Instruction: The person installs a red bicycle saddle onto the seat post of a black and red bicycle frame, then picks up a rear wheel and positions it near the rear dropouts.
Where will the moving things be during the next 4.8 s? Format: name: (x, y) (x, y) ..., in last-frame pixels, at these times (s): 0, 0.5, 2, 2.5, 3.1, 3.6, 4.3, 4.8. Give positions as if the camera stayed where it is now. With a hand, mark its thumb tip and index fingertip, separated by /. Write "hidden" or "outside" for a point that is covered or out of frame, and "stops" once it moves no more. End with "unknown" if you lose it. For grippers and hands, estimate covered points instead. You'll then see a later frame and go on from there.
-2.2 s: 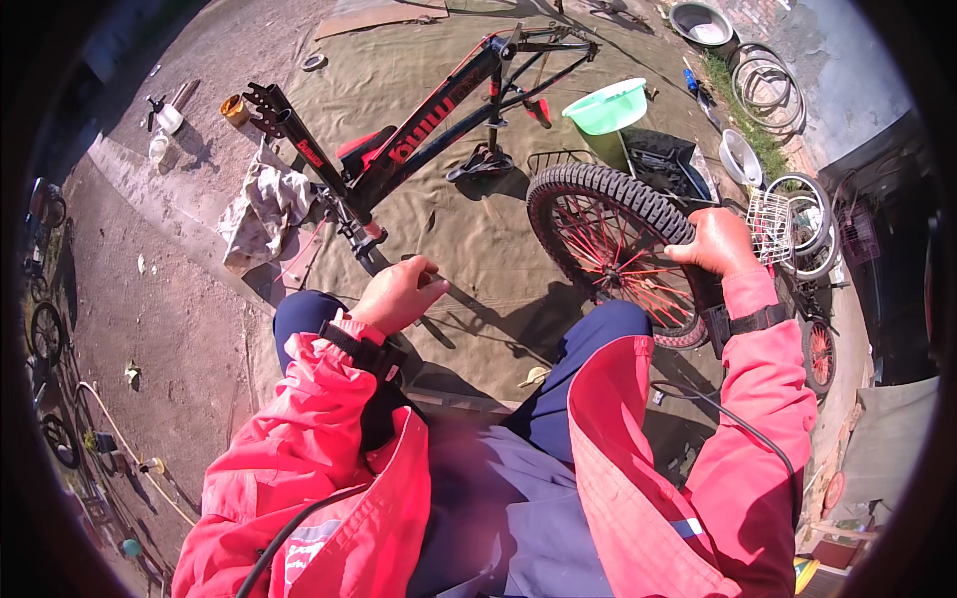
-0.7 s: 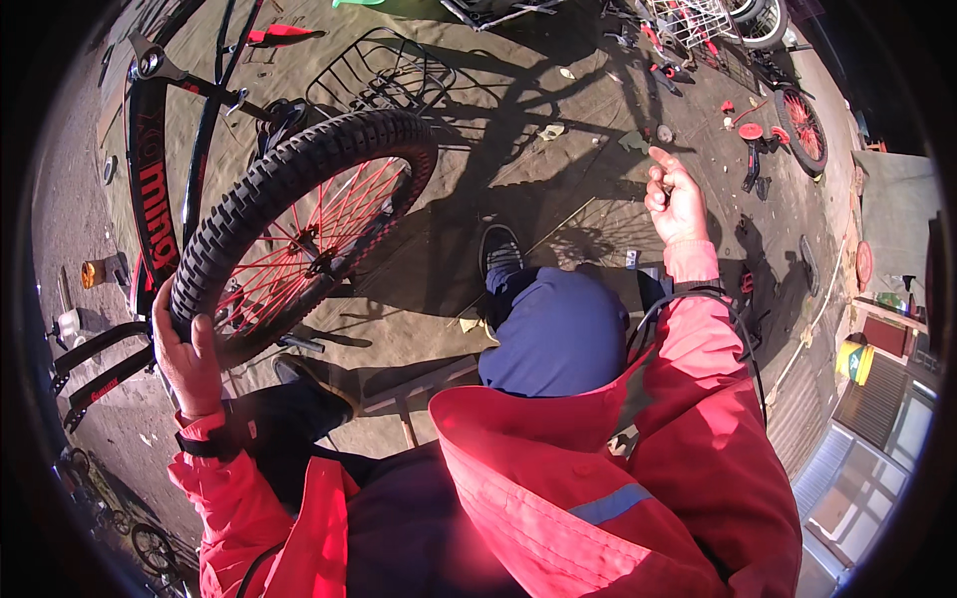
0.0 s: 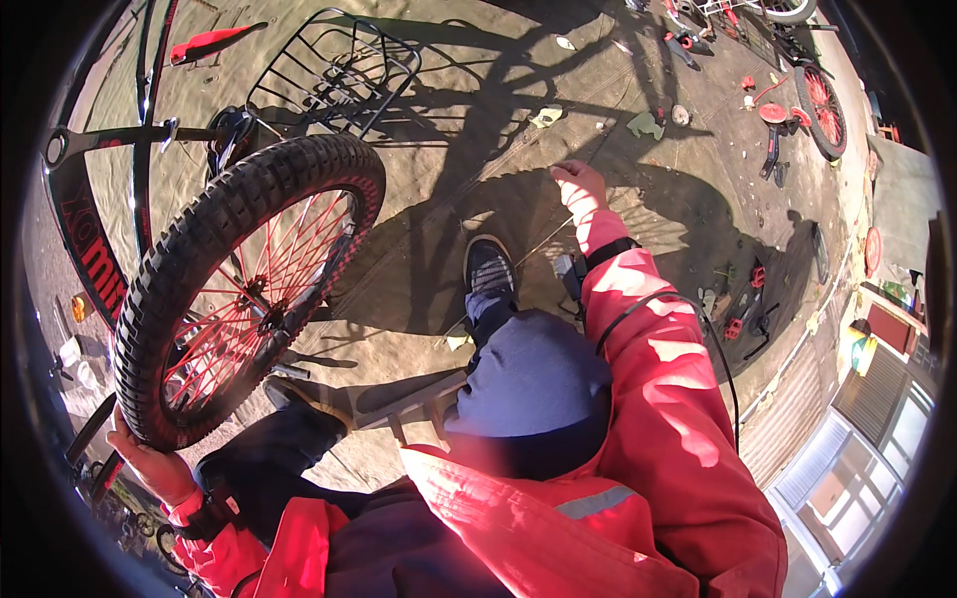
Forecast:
bicycle wheel with red spokes: (254, 295) (255, 310) (215, 356) (219, 394) outside hidden hidden hidden
small metal axle nuts and washers: hidden hidden (559, 26) (434, 574) (445, 508) hidden hidden hidden
left hand: (109, 434)/(120, 392) (140, 442)/(115, 426) (179, 425)/(153, 397) (208, 420)/(171, 402) unknown
right hand: (552, 167)/(551, 170) (532, 145)/(540, 142) (585, 31)/(552, 23) (437, 589)/(425, 569) (443, 519)/(427, 495) (401, 377)/(402, 377) (368, 348)/(368, 335) (362, 342)/(368, 339)

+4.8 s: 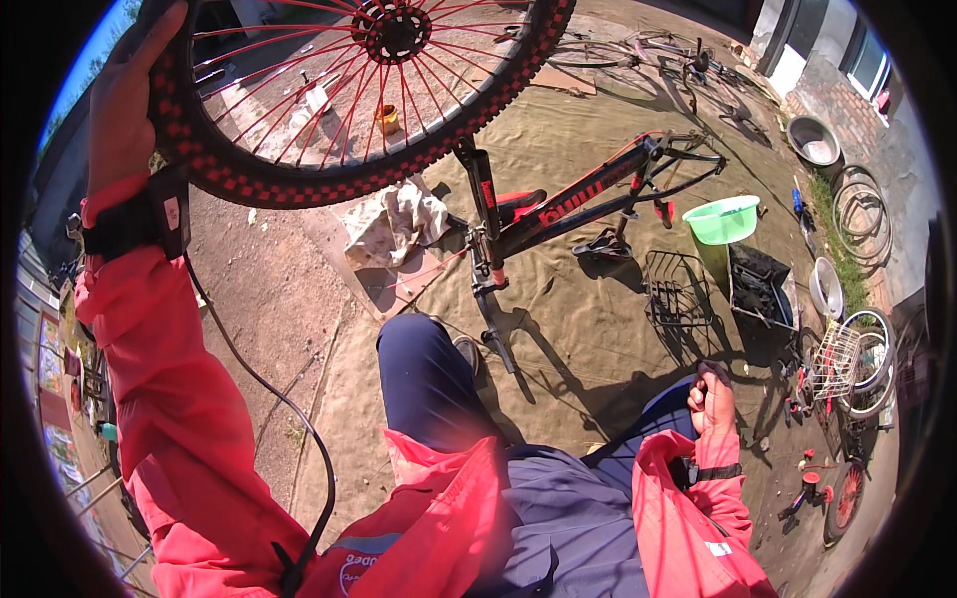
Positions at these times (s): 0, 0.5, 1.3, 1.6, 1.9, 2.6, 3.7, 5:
bicycle wheel with red spokes: (380, 39) (419, 80) (440, 119) (439, 122) (439, 127) (441, 126) (447, 124) (446, 137)
left hand: (180, 14)/(188, 1) (259, 36)/(247, 22) (310, 78)/(309, 65) (309, 79)/(309, 66) (314, 85)/(314, 70) (325, 76)/(323, 57) (361, 43)/(348, 29) (245, 138)/(247, 132)
right hand: (704, 368)/(704, 369) (700, 368)/(701, 367) (698, 369)/(698, 368) (696, 370)/(698, 368) (695, 369)/(696, 367) (696, 369)/(696, 367) (695, 368)/(696, 367) (675, 366)/(673, 364)

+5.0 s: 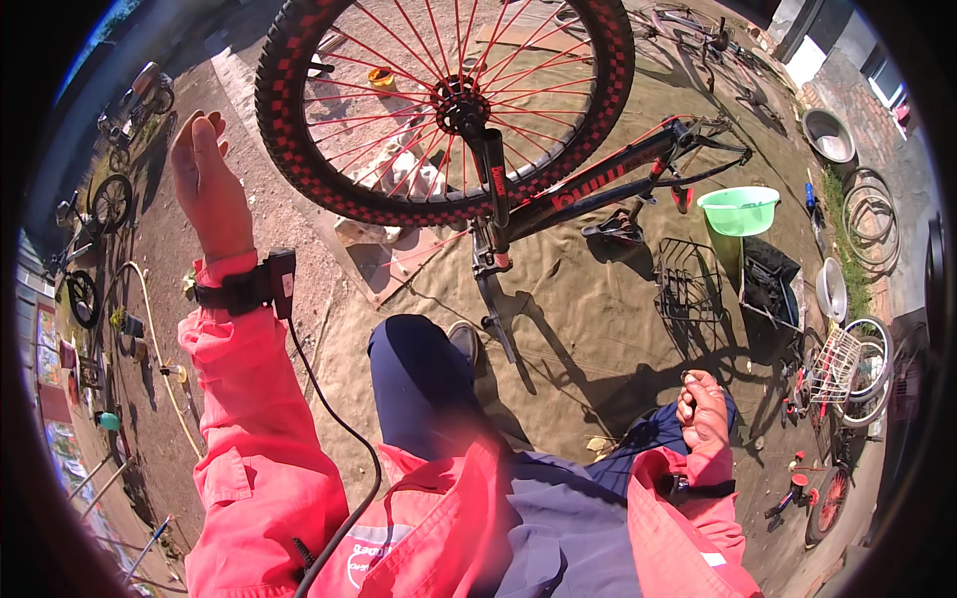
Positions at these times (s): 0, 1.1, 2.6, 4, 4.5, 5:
small metal axle nuts and washers: hidden (658, 401) (674, 411) (603, 391) (545, 355) (526, 334)
left hand: (200, 126)/(206, 115) (577, 399)/(569, 385) (581, 395)/(568, 382) (592, 404)/(595, 387) (543, 364)/(543, 349) (516, 341)/(517, 330)
right hand: (689, 378)/(687, 375) (661, 400)/(655, 393) (690, 387)/(676, 380) (604, 391)/(606, 405) (552, 344)/(552, 360) (541, 327)/(532, 328)

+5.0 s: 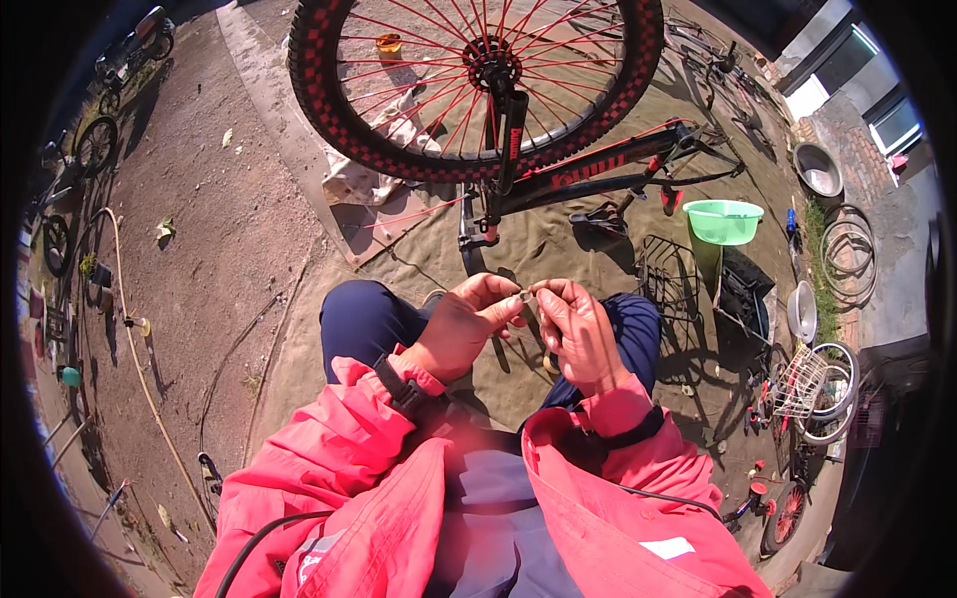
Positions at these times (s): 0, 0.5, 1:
small metal axle nuts and washers: (526, 296) (530, 195) (507, 159)
left hand: (516, 302)/(517, 292) (510, 198)/(520, 191) (486, 161)/(498, 158)
right hand: (544, 290)/(533, 291) (536, 202)/(536, 190) (503, 166)/(513, 157)

